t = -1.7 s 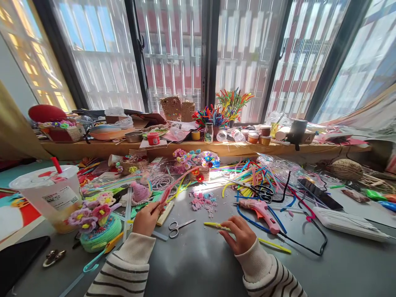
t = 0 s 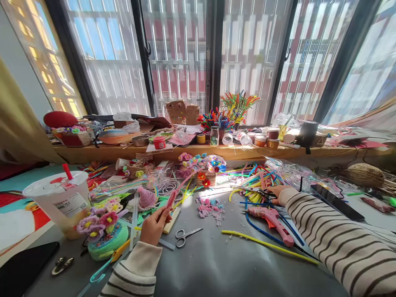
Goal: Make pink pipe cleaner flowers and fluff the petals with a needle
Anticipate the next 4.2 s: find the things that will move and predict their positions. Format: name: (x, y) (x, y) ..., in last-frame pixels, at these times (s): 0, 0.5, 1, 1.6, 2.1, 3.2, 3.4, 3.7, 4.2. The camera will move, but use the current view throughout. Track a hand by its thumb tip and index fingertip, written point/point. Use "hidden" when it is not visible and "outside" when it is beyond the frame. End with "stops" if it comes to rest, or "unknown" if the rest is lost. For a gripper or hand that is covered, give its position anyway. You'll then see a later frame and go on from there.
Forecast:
pink pipe cleaner bundle: (173, 196) (171, 197) (170, 200) (165, 196) (194, 177) (209, 193) (210, 194) (213, 195) (211, 192)
large black-handled scissors: (260, 193) (262, 182) (261, 184) (258, 187) (224, 222) (220, 230) stops
left hand: (170, 208)/(173, 210) (166, 208)/(167, 207) (163, 206)/(161, 209) (158, 204)/(156, 202) (186, 187)/(185, 187) (200, 194)/(202, 201) stops
right hand: (274, 200)/(268, 194) (265, 191)/(266, 194) unknown

